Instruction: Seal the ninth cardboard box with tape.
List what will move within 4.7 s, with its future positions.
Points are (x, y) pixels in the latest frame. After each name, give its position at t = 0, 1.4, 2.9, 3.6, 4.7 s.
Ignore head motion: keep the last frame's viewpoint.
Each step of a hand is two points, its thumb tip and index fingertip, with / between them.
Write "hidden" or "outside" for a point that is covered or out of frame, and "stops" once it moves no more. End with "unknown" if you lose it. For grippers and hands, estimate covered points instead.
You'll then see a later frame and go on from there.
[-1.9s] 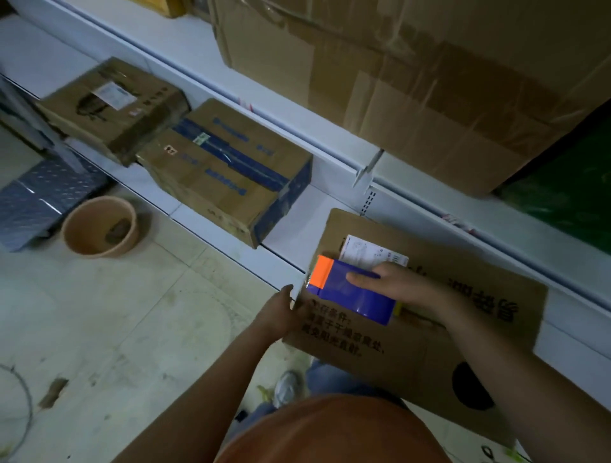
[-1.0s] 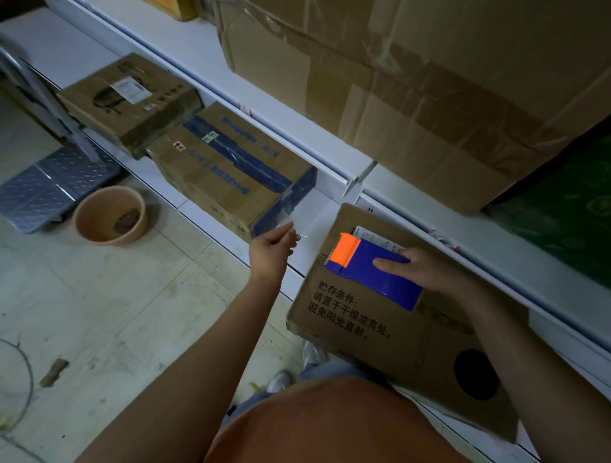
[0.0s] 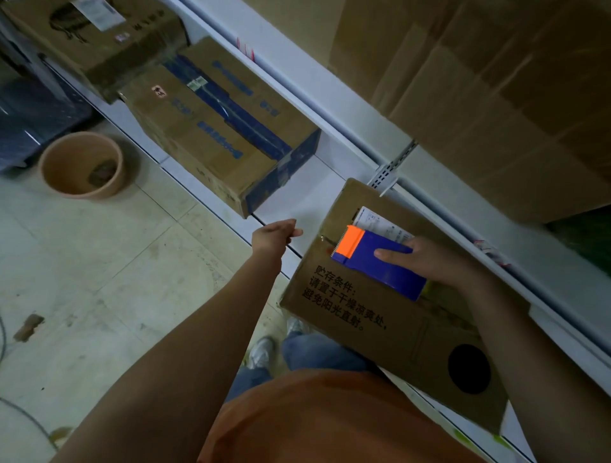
blue and orange tape dispenser: (379, 262) (464, 354) (449, 391) outside outside
cardboard box with black circle and white label: (401, 298) (379, 321) (382, 329) (382, 329) (400, 334)
left hand: (292, 224)/(294, 226) (320, 238)/(320, 236) (379, 322)/(360, 285) (385, 320)/(366, 284) (505, 419)/(503, 353)
right hand: (376, 253)/(380, 259) (455, 339)/(491, 366) (441, 381)/(452, 393) outside (487, 457)/outside

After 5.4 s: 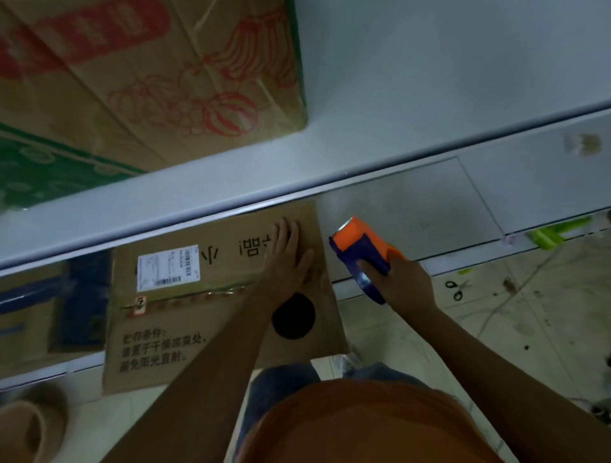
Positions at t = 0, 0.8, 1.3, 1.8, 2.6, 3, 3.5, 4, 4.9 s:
blue and orange tape dispenser: (364, 255) (255, 273) (187, 330) (180, 321) (163, 344) (146, 355) (146, 360) (158, 358) (128, 310)
cardboard box with black circle and white label: (221, 294) (218, 302) (218, 310) stops
left hand: (312, 246)/(292, 220) (179, 333)/(143, 306) (135, 361)/(96, 339) (150, 341)/(148, 306) (102, 337)/(112, 329) (101, 328)/(107, 324) (111, 329)/(116, 324) (87, 325)/(85, 323) (143, 344)/(98, 298)
right hand: (360, 261)/(383, 272) (250, 285)/(281, 282) (181, 352)/(212, 338) (178, 341)/(202, 330) (162, 369)/(185, 344) (136, 371)/(174, 351) (140, 368)/(168, 358) (148, 364)/(181, 357) (123, 304)/(147, 332)

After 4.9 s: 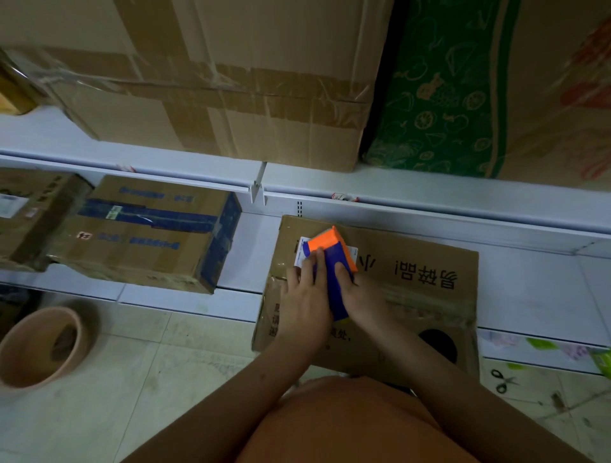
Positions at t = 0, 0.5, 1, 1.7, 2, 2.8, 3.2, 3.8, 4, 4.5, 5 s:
blue and orange tape dispenser: (332, 269) (325, 281) (325, 297) (396, 322) (481, 351) (503, 352) (500, 350) (509, 342) (507, 338) (503, 340) (500, 339)
cardboard box with black circle and white label: (369, 299) (369, 299) (369, 299) (365, 296) (353, 287) (399, 314) stops
left hand: (328, 302)/(315, 250) (318, 307)/(312, 262) (309, 313)/(314, 267) (345, 309)/(349, 273) (361, 304)/(354, 275) (510, 336)/(497, 301) (513, 324)/(508, 296) (497, 262)/(493, 257) (487, 259)/(483, 257) (480, 262)/(468, 259) (500, 266)/(508, 264)
right hand: (335, 262)/(338, 294) (331, 266)/(327, 292) (321, 272)/(318, 287) (403, 300)/(391, 321) (498, 331)/(469, 347) (512, 327)/(487, 353) (523, 322)/(484, 351) (522, 320)/(497, 345) (522, 314)/(492, 339) (515, 314)/(490, 340) (510, 312)/(486, 339)

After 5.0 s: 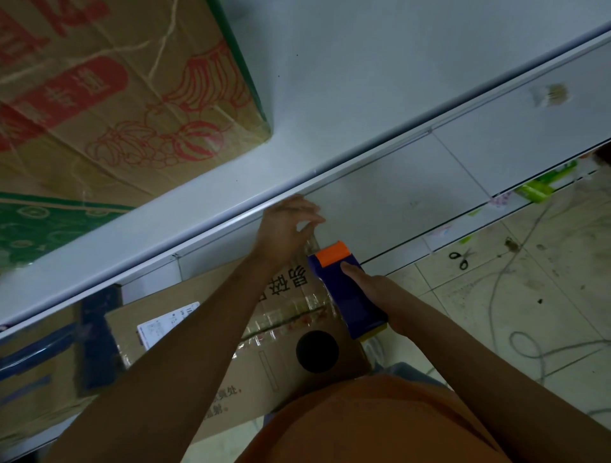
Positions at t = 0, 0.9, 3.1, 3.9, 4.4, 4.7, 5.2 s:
blue and orange tape dispenser: (347, 290) (345, 284) (346, 297) (365, 382) (338, 384) (336, 372) (333, 370)
cardboard box with black circle and white label: (236, 337) (236, 337) (228, 297) (217, 288) (213, 277) stops
left hand: (314, 221)/(320, 214) (320, 231)/(327, 230) (304, 248)/(308, 249) (305, 235)/(307, 254) (305, 238)/(308, 257) (316, 272)/(311, 278) (330, 313)/(338, 309)
right hand: (338, 263)/(343, 293) (345, 269)/(343, 286) (340, 271)/(342, 289) (372, 353)/(363, 372) (340, 356)/(338, 379) stops

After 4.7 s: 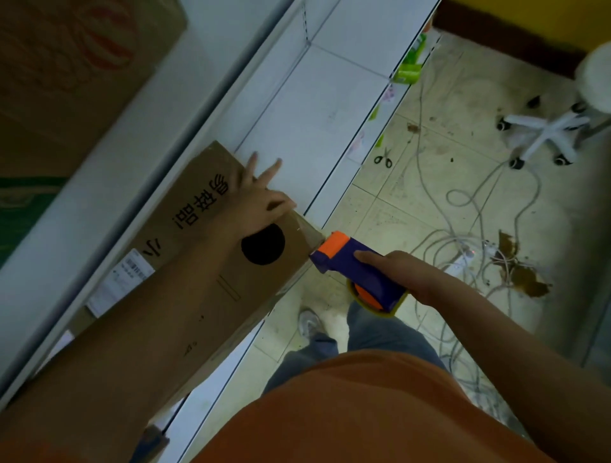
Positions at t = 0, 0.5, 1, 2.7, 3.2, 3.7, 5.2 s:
blue and orange tape dispenser: (363, 272) (359, 273) (391, 307) (364, 271) (343, 236) (281, 268) (292, 330)
cardboard box with black circle and white label: (196, 269) (192, 270) (190, 274) (185, 273) (200, 281) (215, 280) (265, 180)
left hand: (292, 205)/(289, 215) (328, 229)/(329, 229) (314, 220)/(309, 215) (323, 229)/(315, 238) (209, 270)/(183, 246) (144, 347)/(184, 345) (233, 328)/(239, 310)
right hand: (355, 250)/(365, 275) (356, 253)/(362, 279) (390, 287)/(394, 317) (363, 254)/(379, 286) (344, 224)/(357, 260) (281, 256)/(305, 288) (307, 356)/(314, 315)

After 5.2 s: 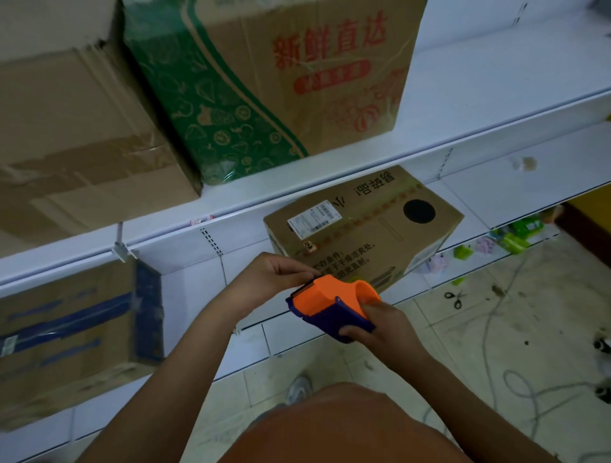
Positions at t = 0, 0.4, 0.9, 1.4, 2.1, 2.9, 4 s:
blue and orange tape dispenser: (334, 307) (331, 310) (325, 326) (325, 319) (319, 296) (298, 296) (281, 274)
left hand: (308, 276)/(316, 270) (269, 256)/(275, 254) (278, 269)/(281, 260) (284, 287)/(284, 271) (296, 313)/(308, 286) (258, 248)/(257, 248) (268, 229)/(266, 231)
right hand: (336, 325)/(351, 314) (336, 316)/(357, 326) (323, 340)/(340, 331) (323, 330)/(331, 321) (317, 285)/(317, 294) (293, 298)/(316, 313) (276, 277)/(296, 289)

